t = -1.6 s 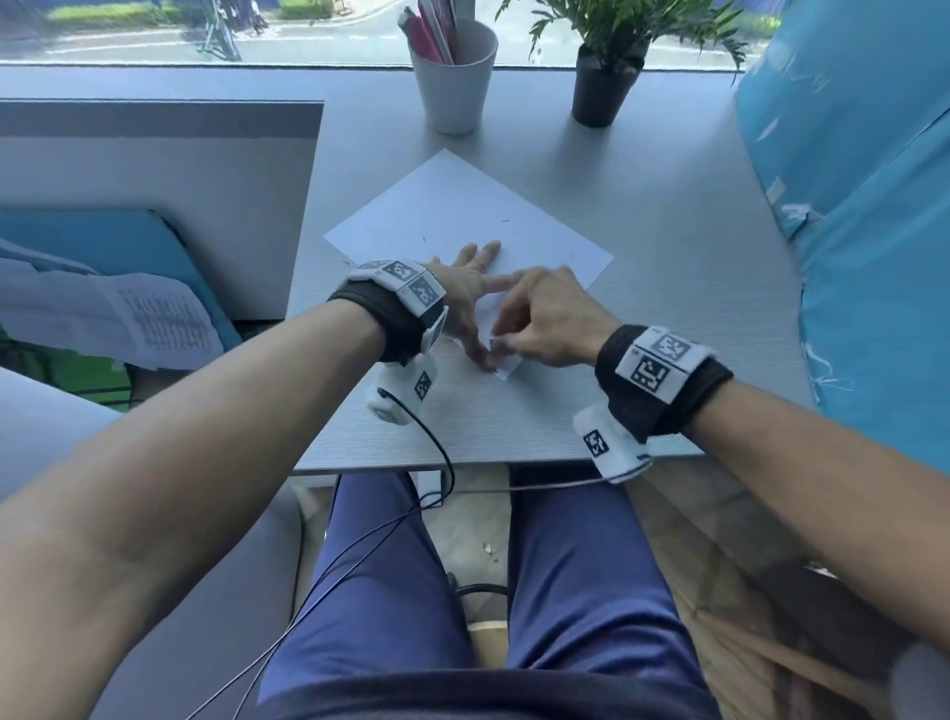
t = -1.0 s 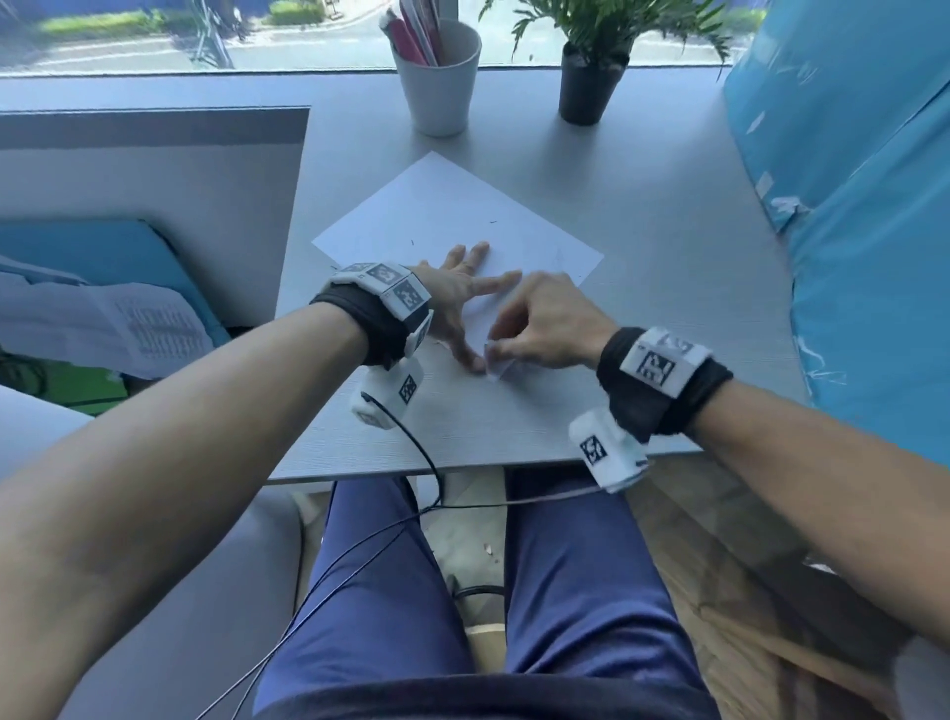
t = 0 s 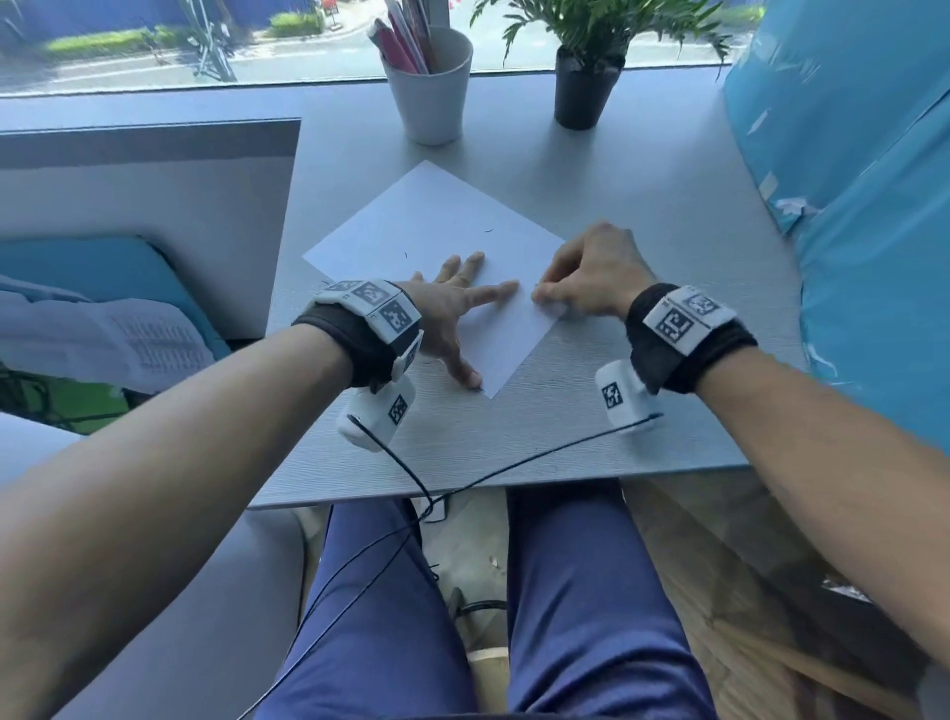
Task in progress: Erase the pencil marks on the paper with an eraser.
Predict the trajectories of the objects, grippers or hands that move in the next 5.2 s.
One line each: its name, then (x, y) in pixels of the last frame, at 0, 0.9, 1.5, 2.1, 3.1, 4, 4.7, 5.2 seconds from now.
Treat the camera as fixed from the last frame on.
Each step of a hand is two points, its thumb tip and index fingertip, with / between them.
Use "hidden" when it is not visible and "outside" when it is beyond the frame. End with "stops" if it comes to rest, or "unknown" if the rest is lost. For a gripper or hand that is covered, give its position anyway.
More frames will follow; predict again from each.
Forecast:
left hand: (475, 389)/(513, 279) (475, 390)/(512, 277) (472, 389)/(513, 277) (473, 391)/(514, 278) (496, 368)/(529, 270) (488, 371)/(533, 266) stops
right hand: (538, 294)/(542, 291) (531, 284)/(535, 279) (546, 286)/(550, 281) (557, 279)/(564, 276) (551, 285)/(556, 282) (554, 284)/(557, 281) (523, 306)/(525, 301) (532, 279)/(538, 275)

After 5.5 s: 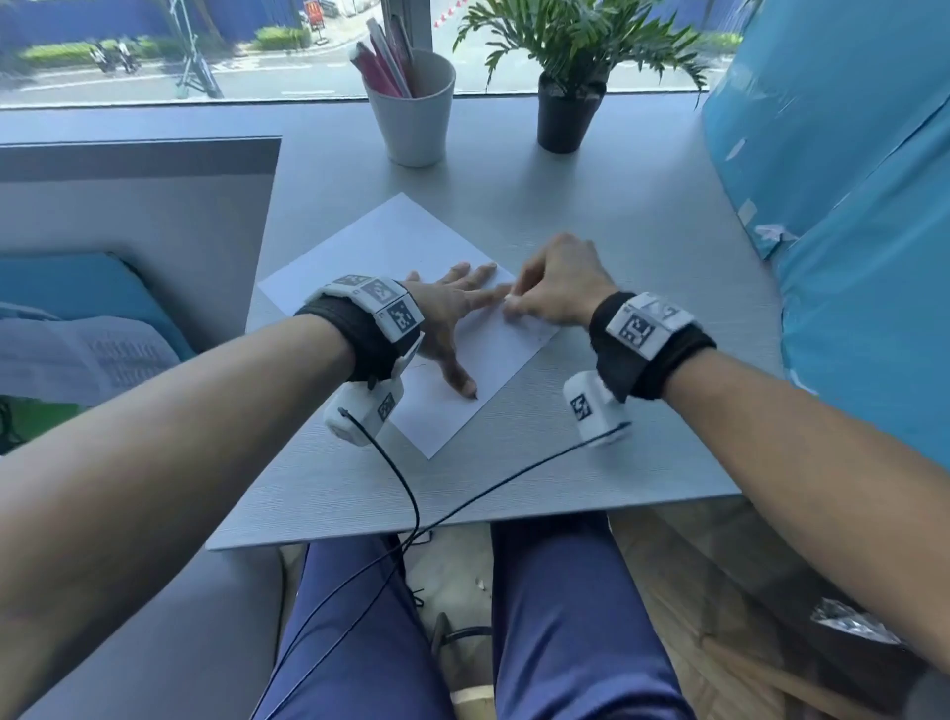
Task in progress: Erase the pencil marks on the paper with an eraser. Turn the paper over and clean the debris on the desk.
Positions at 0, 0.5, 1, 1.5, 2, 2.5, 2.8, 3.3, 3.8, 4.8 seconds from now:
white sheet of paper: (414, 303) (414, 303) (414, 303) (414, 303) (414, 303) (414, 303) (414, 303) (414, 303) (350, 355) (276, 110)
small white eraser: hidden hidden hidden hidden hidden (537, 294) (538, 324) (498, 327) (492, 337) hidden
dark eraser crumbs: hidden hidden hidden hidden hidden hidden hidden (420, 303) (406, 317) (331, 363)
left hand: (468, 398)/(507, 282) (462, 414)/(508, 286) (459, 415)/(510, 286) (457, 414)/(505, 281) (462, 414)/(506, 283) (468, 405)/(502, 284) (451, 315)/(444, 308) (326, 279)/(295, 252) (252, 256)/(255, 251) outside
right hand: (507, 307)/(512, 301) (485, 348)/(489, 346) (498, 343)/(506, 337) (527, 292)/(534, 288) (493, 350)/(501, 347) (536, 302)/(541, 298) (540, 330)/(541, 325) (498, 329)/(501, 327) (491, 344)/(494, 342) (473, 115)/(482, 96)

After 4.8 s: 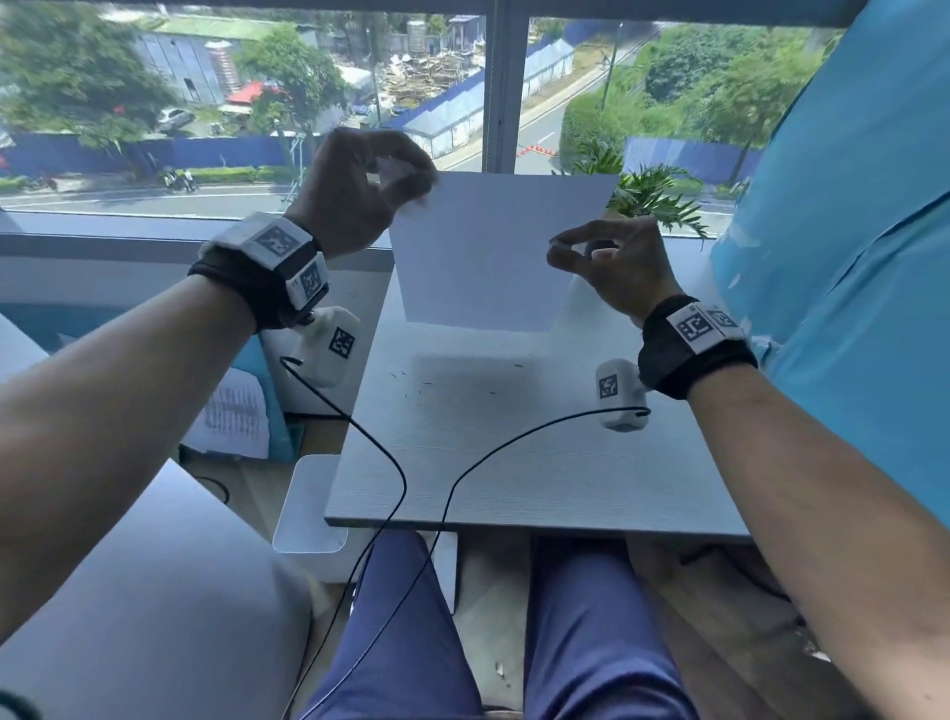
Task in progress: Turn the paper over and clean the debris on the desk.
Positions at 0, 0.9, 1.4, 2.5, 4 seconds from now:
white sheet of paper: (493, 249) (586, 272) (669, 372) (662, 382) (662, 382)
left hand: (435, 174)/(435, 174) (496, 274)/(515, 267) (611, 362)/(628, 360) (590, 410)/(582, 368) (505, 428)/(500, 374)
right hand: (549, 250)/(555, 240) (662, 271)/(671, 267) (675, 390)/(677, 393) (668, 452)/(699, 428) (678, 453)/(704, 421)

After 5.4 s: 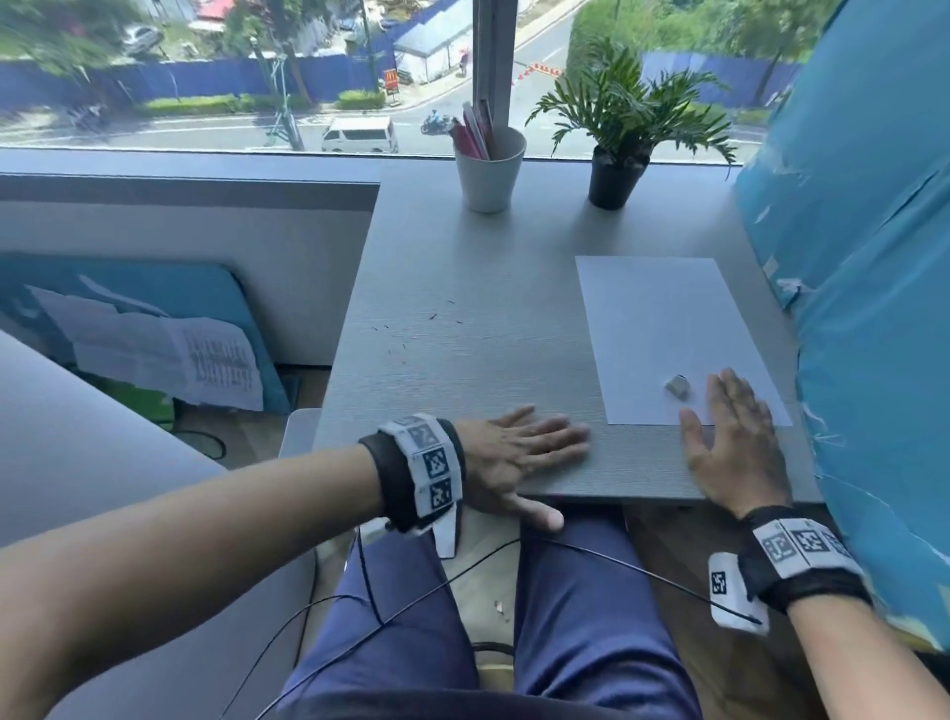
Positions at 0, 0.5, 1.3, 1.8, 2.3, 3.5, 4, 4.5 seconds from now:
dark eraser crumbs: (416, 324) (416, 324) (416, 324) (400, 310) hidden (401, 320) stops
left hand: (558, 515)/(587, 441) (590, 406)/(573, 338) (575, 361)/(549, 308) (520, 330)/(458, 277) (483, 321)/(439, 284) (431, 411)/(464, 359) (373, 450)/(422, 388) unknown

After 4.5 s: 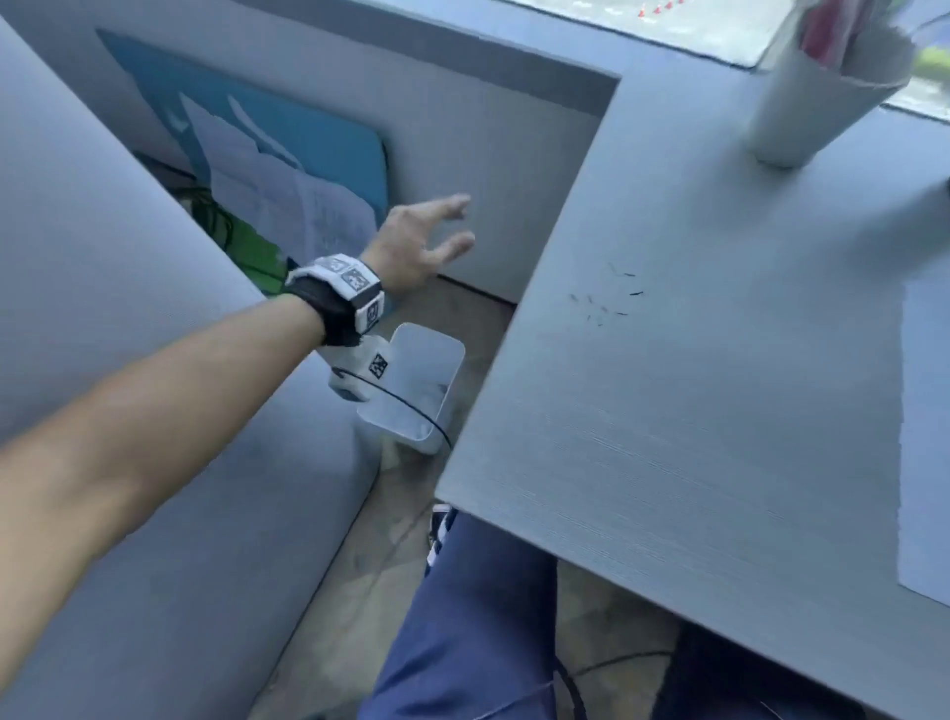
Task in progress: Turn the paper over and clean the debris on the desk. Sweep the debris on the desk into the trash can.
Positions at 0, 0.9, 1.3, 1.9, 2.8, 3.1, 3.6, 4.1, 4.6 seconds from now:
white plastic trash can: (413, 386) hidden hidden hidden (453, 324) (453, 318) (441, 332) (434, 335) (437, 353)
dark eraser crumbs: (609, 298) (609, 298) (609, 298) (609, 298) (628, 282) (571, 282) hidden hidden hidden

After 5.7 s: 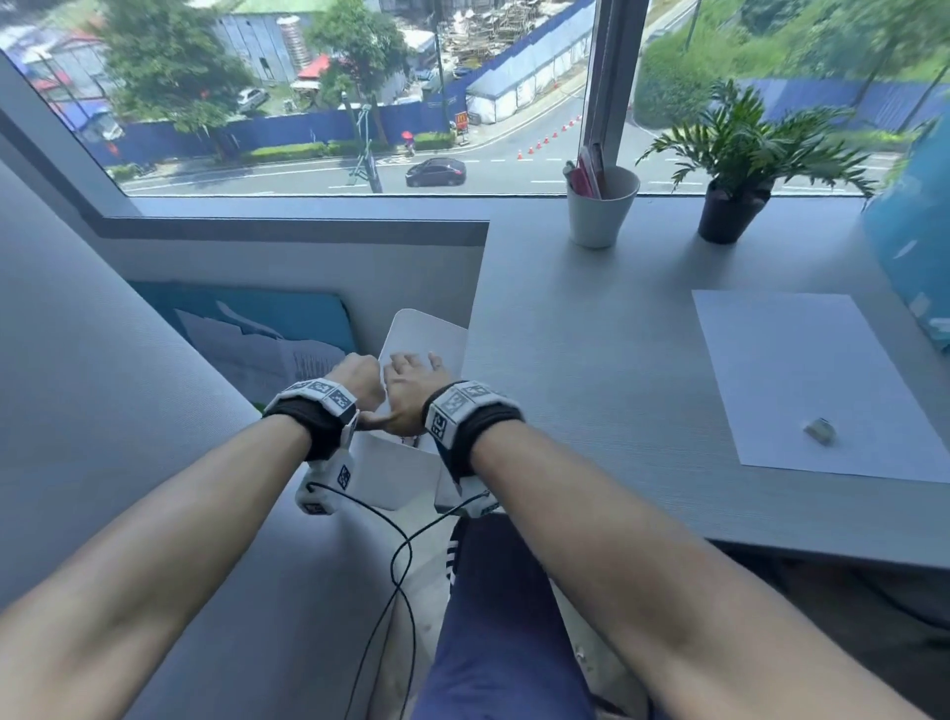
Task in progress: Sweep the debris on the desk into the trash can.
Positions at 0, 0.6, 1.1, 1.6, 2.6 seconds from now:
white plastic trash can: (413, 401) (412, 404) (414, 414) (408, 426) hidden
left hand: (369, 382)/(364, 387) (370, 392)/(367, 396) (369, 402)/(367, 408) (357, 415)/(352, 423) unknown
right hand: (355, 423)/(394, 368) (402, 420)/(439, 370) (401, 482)/(455, 398) (427, 481)/(457, 382) unknown

